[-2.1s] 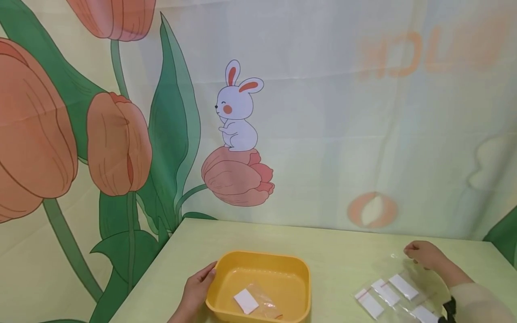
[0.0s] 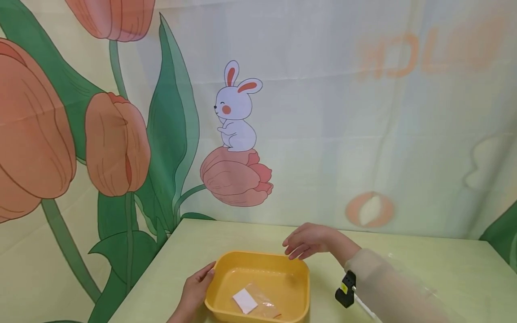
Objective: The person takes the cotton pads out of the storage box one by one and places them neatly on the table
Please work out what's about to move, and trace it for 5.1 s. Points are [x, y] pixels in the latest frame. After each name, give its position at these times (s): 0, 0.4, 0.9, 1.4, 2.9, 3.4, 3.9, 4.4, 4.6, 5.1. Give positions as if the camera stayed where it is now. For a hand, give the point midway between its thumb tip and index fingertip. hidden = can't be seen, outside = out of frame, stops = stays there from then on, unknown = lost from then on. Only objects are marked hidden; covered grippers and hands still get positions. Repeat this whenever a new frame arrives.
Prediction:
clear zip bag with white cotton pad: [256, 302] [256, 302] [256, 302] [256, 302] [259, 302] [259, 300] [260, 287] [269, 275] [273, 273] [298, 274]
right hand: [276, 235] [266, 240] [258, 247] [256, 261] [253, 275] [251, 270] [251, 259] [259, 247] [264, 244] [287, 242]

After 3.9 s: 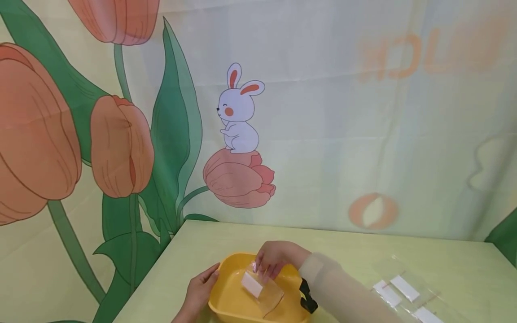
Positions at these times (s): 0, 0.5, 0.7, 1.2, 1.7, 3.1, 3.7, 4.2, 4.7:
clear zip bag with white cotton pad: [263, 289] [272, 276] [276, 275] [301, 276] [343, 285] [413, 314] [413, 315] stops
right hand: [253, 260] [262, 248] [266, 246] [289, 244] [326, 252] [385, 283] [383, 284] unknown

